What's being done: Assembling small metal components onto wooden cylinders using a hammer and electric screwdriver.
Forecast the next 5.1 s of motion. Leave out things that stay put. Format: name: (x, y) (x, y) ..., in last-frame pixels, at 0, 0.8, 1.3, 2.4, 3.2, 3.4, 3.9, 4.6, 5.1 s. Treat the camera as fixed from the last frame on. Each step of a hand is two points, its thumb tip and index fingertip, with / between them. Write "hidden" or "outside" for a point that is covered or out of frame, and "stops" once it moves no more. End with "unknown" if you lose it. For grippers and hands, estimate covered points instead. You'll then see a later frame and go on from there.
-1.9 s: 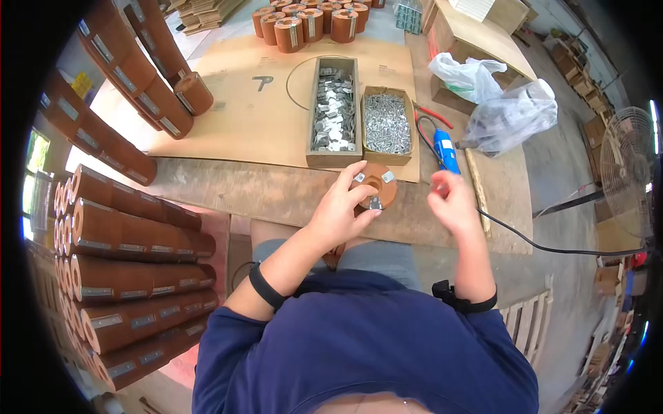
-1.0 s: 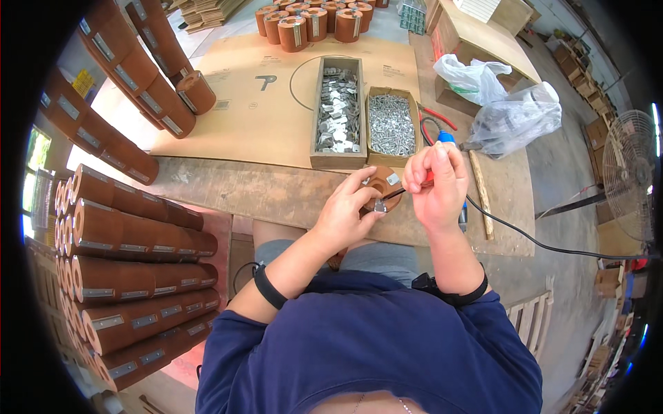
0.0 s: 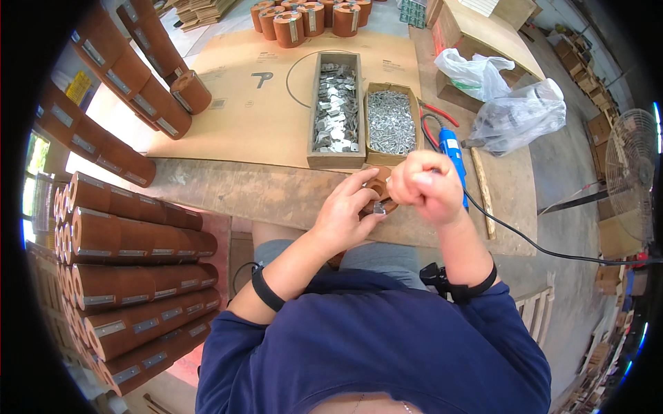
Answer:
brown wooden cylinder with metal clips: (379, 193) (366, 193) (365, 196) (371, 197) (364, 199) (363, 202) (371, 200) (367, 198) (373, 199)
red-handled screwdriver: (404, 195) (434, 192) (425, 199) (405, 200) (390, 196) (386, 196) (401, 196) (414, 197) (411, 200)
left hand: (379, 217)/(375, 198) (350, 218)/(361, 194) (352, 223)/(359, 199) (370, 224)/(367, 202) (373, 223)/(368, 197) (375, 225)/(374, 196) (379, 226)/(377, 200) (365, 224)/(360, 203) (376, 228)/(367, 208)
right hand: (412, 173)/(417, 190) (451, 158)/(442, 179) (444, 165)/(436, 182) (427, 163)/(416, 184) (380, 174)/(377, 178) (377, 182)/(374, 191) (401, 182)/(397, 191) (437, 168)/(430, 179) (427, 169)/(423, 180)

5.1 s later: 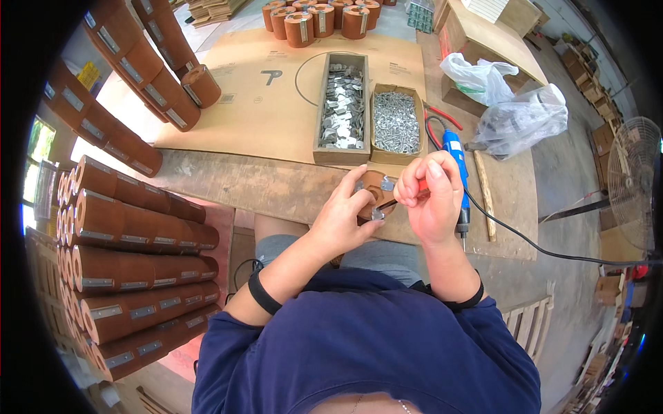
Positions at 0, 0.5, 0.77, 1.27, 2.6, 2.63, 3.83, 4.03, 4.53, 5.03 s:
red-handled screwdriver: (413, 194) (410, 192) (408, 188) (400, 181) (410, 188) (411, 188) (404, 188) (403, 193) (442, 184) (438, 179)
left hand: (378, 225)/(370, 204) (378, 223)/(371, 205) (376, 221)/(377, 196) (374, 226)/(378, 201) (366, 230)/(363, 173) (365, 229)/(362, 174) (366, 225)/(356, 176) (366, 222)/(355, 172) (349, 190)/(349, 166) (350, 181)/(350, 164)
right hand: (430, 164)/(425, 175) (407, 178)/(405, 185) (398, 178)/(395, 184) (389, 198)/(395, 200) (393, 188)/(400, 184) (392, 188)/(398, 184) (386, 186)/(393, 184) (386, 191)/(393, 186) (421, 181)/(426, 179) (421, 178)/(429, 169)

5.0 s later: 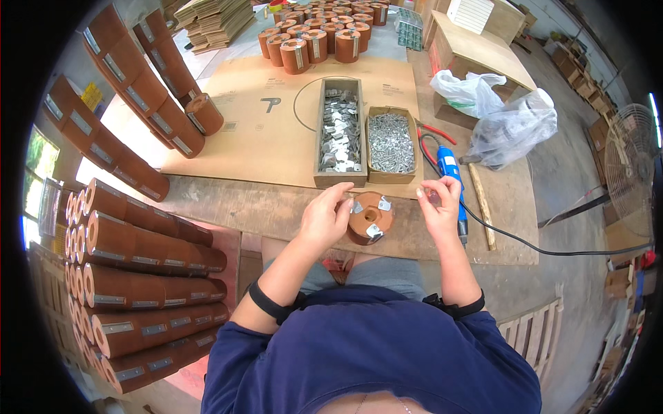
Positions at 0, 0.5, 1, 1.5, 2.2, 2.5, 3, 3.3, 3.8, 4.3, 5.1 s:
brown wooden cylinder with metal clips: (370, 217) (373, 216) (372, 216) (370, 216) (370, 217) (372, 216) (373, 216) (372, 217) (321, 132) (308, 52) (320, 60)
left hand: (350, 202)/(350, 185) (364, 222)/(364, 202) (364, 225)/(363, 205) (359, 221)/(359, 198) (358, 223)/(355, 196) (371, 235)/(366, 203) (371, 245)/(370, 217) (370, 247)/(369, 220) (323, 169)/(313, 136) (310, 69)/(300, 51) (317, 73)/(316, 51)
right hand: (418, 195)/(425, 185) (424, 203)/(425, 193) (423, 200)/(425, 194) (405, 204)/(406, 192) (391, 210)/(390, 202) (388, 213)/(390, 202) (388, 211)/(390, 199) (398, 203)/(402, 191) (385, 219)/(388, 215) (380, 221)/(385, 222) (382, 227)/(386, 225)

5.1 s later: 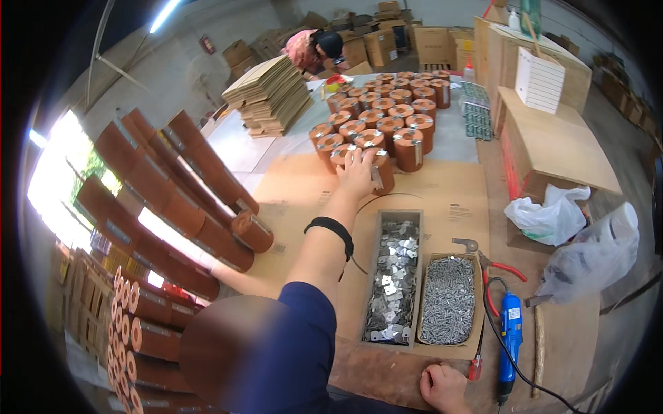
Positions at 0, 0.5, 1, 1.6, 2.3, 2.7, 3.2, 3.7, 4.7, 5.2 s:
brown wooden cylinder with metal clips: (253, 232) (259, 235) (264, 237) (368, 382) (418, 369) (419, 368) (418, 379) (418, 380) (416, 377) (415, 385)
red-handled screwdriver: (478, 357) (478, 357) (478, 357) (478, 357) (478, 357) (478, 357) (478, 353) (483, 345) (481, 339) (481, 339)
wooden-handled hammer: (539, 342) (539, 342) (539, 342) (539, 342) (539, 342) (539, 342) (539, 342) (539, 342) (540, 327) (550, 314)
left hand: (374, 185)/(372, 158) (260, 212)/(242, 206) (274, 250)/(260, 236) (361, 405)/(362, 389) (412, 393)/(402, 354) (414, 390)/(402, 351) (408, 402)/(401, 366) (401, 402)/(400, 377) (402, 413)/(415, 403) (403, 410)/(399, 388)
right hand: (426, 375)/(430, 373) (428, 372)/(432, 372) (427, 370)/(432, 369) (428, 362)/(434, 360) (422, 390)/(439, 356) (479, 365)/(485, 352) (473, 364)/(488, 343) (478, 350)/(491, 332) (537, 339)/(548, 323) (544, 333)/(551, 320)

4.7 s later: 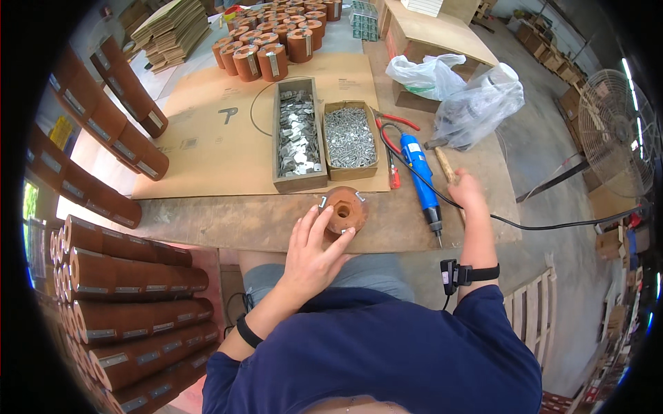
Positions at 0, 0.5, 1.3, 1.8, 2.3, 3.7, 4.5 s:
wooden-handled hammer: (450, 175) (456, 167) (367, 215) (369, 212) (364, 221) (366, 221) (376, 216)
left hand: (344, 259)/(352, 232) (345, 253)/(329, 211) (353, 237)/(326, 198) stops
right hand: (451, 186)/(457, 174) (456, 184)/(460, 174) (391, 242)/(389, 216) (396, 239)/(382, 208) (394, 244)/(379, 215) (395, 244)/(380, 215) (398, 241)/(387, 211)

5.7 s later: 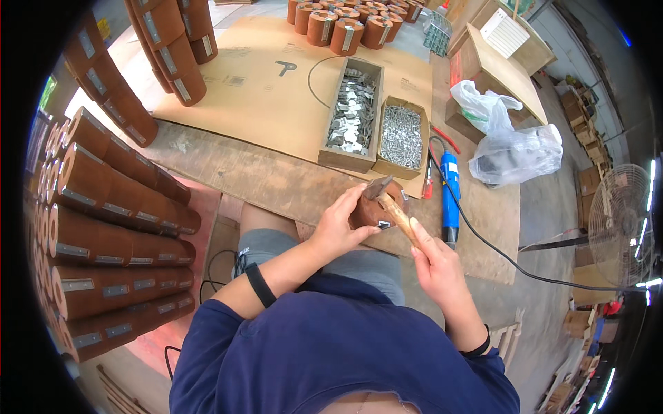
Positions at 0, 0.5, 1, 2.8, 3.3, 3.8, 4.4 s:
wooden-handled hammer: (401, 219) (401, 219) (470, 188) (481, 203) (481, 203) (476, 194) (478, 195)
right hand: (415, 250)/(415, 219) (416, 251)/(416, 221) (463, 220)/(473, 195) (442, 207)/(443, 199) (425, 211)/(428, 203) (468, 192)/(473, 184) (478, 210)/(482, 205)

